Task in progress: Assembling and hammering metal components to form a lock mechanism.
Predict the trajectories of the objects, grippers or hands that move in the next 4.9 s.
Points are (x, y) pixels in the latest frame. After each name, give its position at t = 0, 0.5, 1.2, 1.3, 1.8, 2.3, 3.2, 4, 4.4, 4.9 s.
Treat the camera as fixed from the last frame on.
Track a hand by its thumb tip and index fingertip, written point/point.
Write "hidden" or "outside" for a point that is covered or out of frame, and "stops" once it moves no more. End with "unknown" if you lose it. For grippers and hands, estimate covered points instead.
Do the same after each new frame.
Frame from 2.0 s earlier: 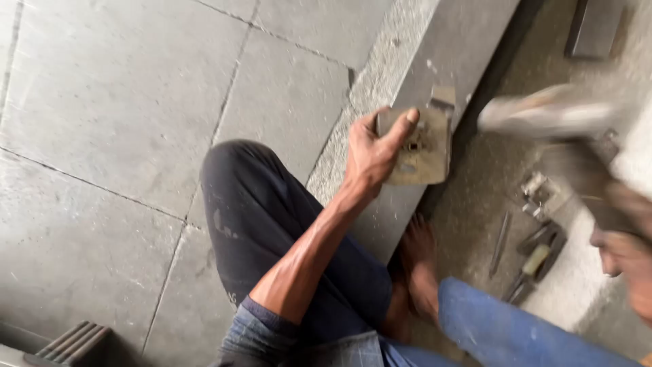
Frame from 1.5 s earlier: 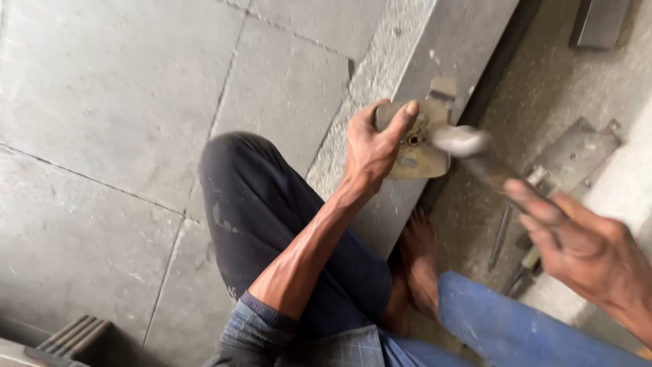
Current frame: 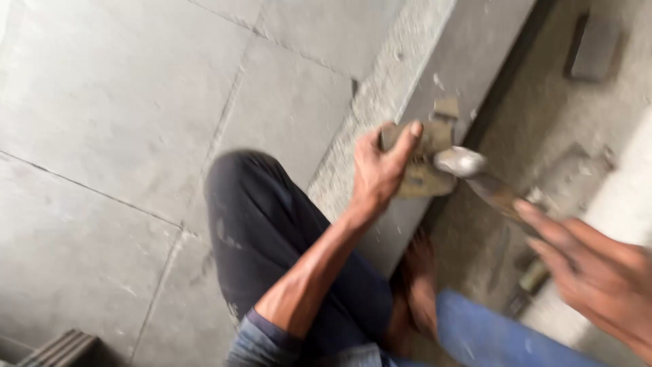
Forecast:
ball-peen hammer: (611, 210) (617, 196) (481, 189) (511, 162) (473, 205) (553, 199) (543, 175) (567, 231) (493, 219) (488, 197)
rounded metal lock cover plate: (419, 160) (414, 162) (412, 161) (403, 151) (411, 156) (408, 159) (404, 151) (409, 143) (409, 155) (402, 151)
left hand: (417, 126)/(414, 137) (411, 131)/(409, 151) (408, 127)/(406, 143) (404, 123)/(405, 136) (408, 122)/(408, 140) (409, 124)/(409, 140) (411, 120)/(406, 134) (400, 151)/(411, 134) (402, 138)/(395, 143) (395, 144)/(388, 139)

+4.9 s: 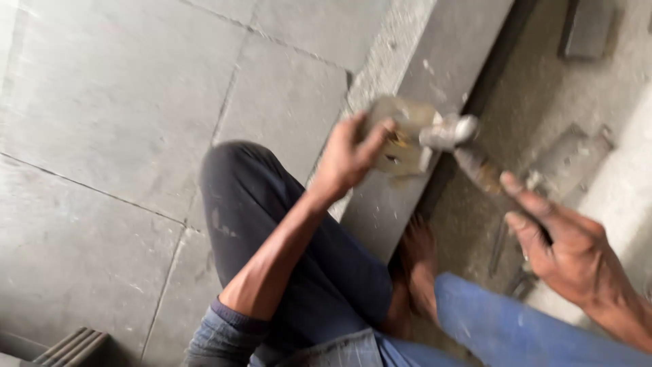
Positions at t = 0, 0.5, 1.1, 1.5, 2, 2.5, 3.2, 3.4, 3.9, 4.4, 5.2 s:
ball-peen hammer: (481, 171) (464, 175) (497, 228) (464, 259) (464, 259) (464, 259) (538, 219) (476, 265) (481, 278) stops
rounded metal lock cover plate: (399, 138) (395, 145) (398, 143) (393, 126) (394, 115) (437, 109) (415, 129) (391, 76) (421, 121) (467, 192) (566, 221)
left hand: (392, 130)/(385, 127) (387, 130)/(381, 125) (383, 128)/(388, 117) (381, 132)/(384, 124) (376, 127)/(384, 121) (439, 115)/(459, 106) (395, 132)/(417, 120) (359, 111)/(371, 92) (402, 126)/(417, 118) (462, 212)/(460, 192) (547, 247)/(562, 220)
right hand: (508, 231)/(508, 183) (501, 225)/(497, 181) (480, 266)/(489, 239) (402, 245)/(400, 224) (402, 246)/(402, 224) (401, 246)/(403, 223) (525, 247)/(554, 220) (472, 290)/(495, 275) outside outside (575, 229)/(585, 223)

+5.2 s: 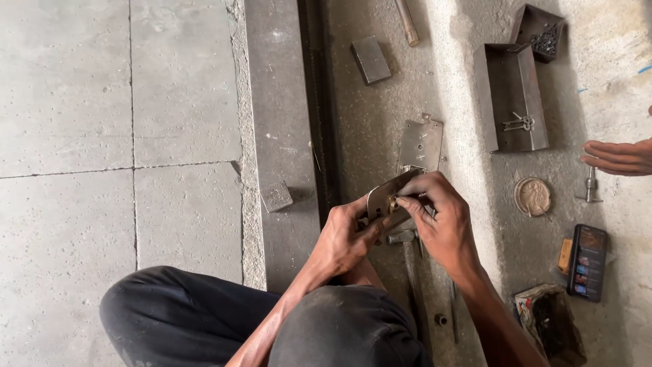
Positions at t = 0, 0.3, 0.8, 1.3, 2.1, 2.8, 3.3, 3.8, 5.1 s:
ball-peen hammer: (413, 270) (413, 270) (413, 270) (413, 270) (411, 258) (345, 205) (343, 195) (326, 187) (357, 187)
rounded metal lock cover plate: (391, 199) (386, 193) (363, 188) (331, 199) (257, 199) (260, 209) (263, 211) (259, 196) (261, 204)
left hand: (386, 225)/(387, 200) (371, 217)/(380, 180) (357, 213)/(341, 168) (323, 184)/(326, 180) (244, 186)/(247, 184) (245, 193)/(247, 189) (247, 195)/(248, 192) (244, 189)/(250, 185) (249, 188)/(257, 182)
right hand: (404, 201)/(405, 193) (395, 193)/(398, 184) (391, 195)/(390, 181) (363, 201)/(362, 185) (337, 276)/(329, 256) (389, 233)/(353, 211) (370, 222)/(344, 196) (359, 221)/(325, 197) (399, 209)/(371, 191)

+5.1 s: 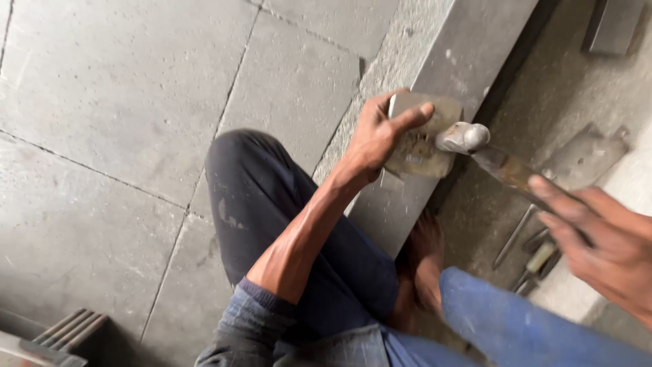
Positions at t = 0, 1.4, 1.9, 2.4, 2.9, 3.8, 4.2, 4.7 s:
ball-peen hammer: (507, 170) (544, 169) (603, 214) (515, 180) (583, 208) (601, 178) (625, 189) (524, 179)
rounded metal lock cover plate: (422, 136) (428, 139) (423, 139) (425, 144) (424, 136) (422, 138) (428, 134) (433, 152)
left hand: (428, 111)/(429, 107) (432, 113)/(429, 106) (428, 113)/(420, 101) (432, 112)/(419, 96) (429, 112)/(416, 103) (427, 112)/(423, 102) (433, 110)/(433, 109) (437, 117)/(436, 112)
right hand: (560, 228)/(554, 193) (567, 246)/(558, 208) (578, 253)/(572, 233) (538, 235)/(540, 196) (559, 252)/(551, 226) (559, 259)/(540, 218) (533, 238)/(527, 198) (534, 228)/(535, 187)

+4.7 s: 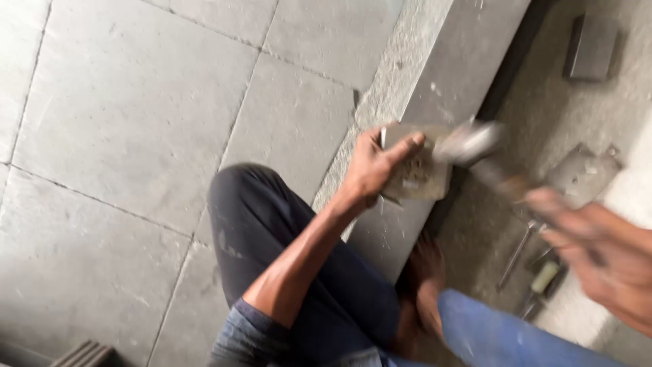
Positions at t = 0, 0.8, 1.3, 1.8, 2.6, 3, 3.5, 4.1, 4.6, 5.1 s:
ball-peen hammer: (506, 183) (563, 186) (516, 179) (478, 196) (484, 179) (550, 181) (479, 173) (479, 181) (481, 174) (472, 179)
rounded metal lock cover plate: (416, 162) (407, 140) (404, 146) (411, 143) (405, 136) (408, 136) (406, 147) (404, 151) (390, 157) (401, 139)
left hand: (416, 129)/(416, 123) (408, 125)/(409, 126) (410, 118)/(412, 115) (412, 122)/(412, 118) (386, 114)/(389, 105) (403, 150)/(401, 131) (403, 136)/(386, 138) (401, 133)/(388, 137) (422, 128)/(410, 98) (379, 80)/(371, 79)
right hand: (521, 231)/(519, 191) (530, 253)/(509, 225) (533, 241)/(519, 202) (524, 250)/(505, 210) (515, 248)/(504, 201) (555, 249)/(565, 202) (504, 233)/(504, 181) (504, 232)/(501, 187) (510, 235)/(510, 188) (494, 237)/(497, 188)

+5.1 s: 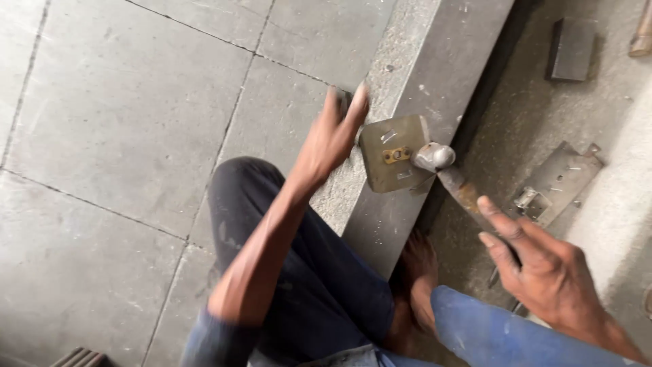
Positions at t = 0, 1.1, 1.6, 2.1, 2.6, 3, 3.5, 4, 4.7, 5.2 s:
ball-peen hammer: (465, 194) (498, 284) (498, 284) (498, 284) (498, 284) (498, 284) (498, 284) (498, 284) (498, 284) hidden
rounded metal lock cover plate: (395, 154) (387, 216) (549, 228) (568, 189) (568, 178) (571, 179) (529, 222) (429, 239) (414, 281) (417, 285)
rectangular lock base plate with latch: (555, 183) (555, 183) (555, 183) (555, 183) (555, 183) (556, 190) (518, 231) (432, 253) (411, 292) (416, 293)
tall square steel anvil block: hidden (417, 156) (417, 156) (498, 72) (518, 67) (544, 84) stops
left hand: (375, 100)/(368, 100) (392, 172)/(403, 189) (400, 195)/(386, 154) (468, 96)/(468, 65) (468, 93)/(467, 62) (462, 136)/(443, 121) (528, 220)/(529, 209) (389, 229)/(411, 198) (396, 287)/(406, 261) (390, 269)/(402, 265)
right hand: (485, 248)/(486, 201) (473, 302)/(476, 269) (569, 241)/(559, 227) (583, 188)/(599, 174) (575, 187)/(587, 181) (560, 198)/(563, 202) (565, 230)/(570, 191) (476, 258)/(508, 189) (440, 303)/(442, 277) (437, 317)/(446, 285)

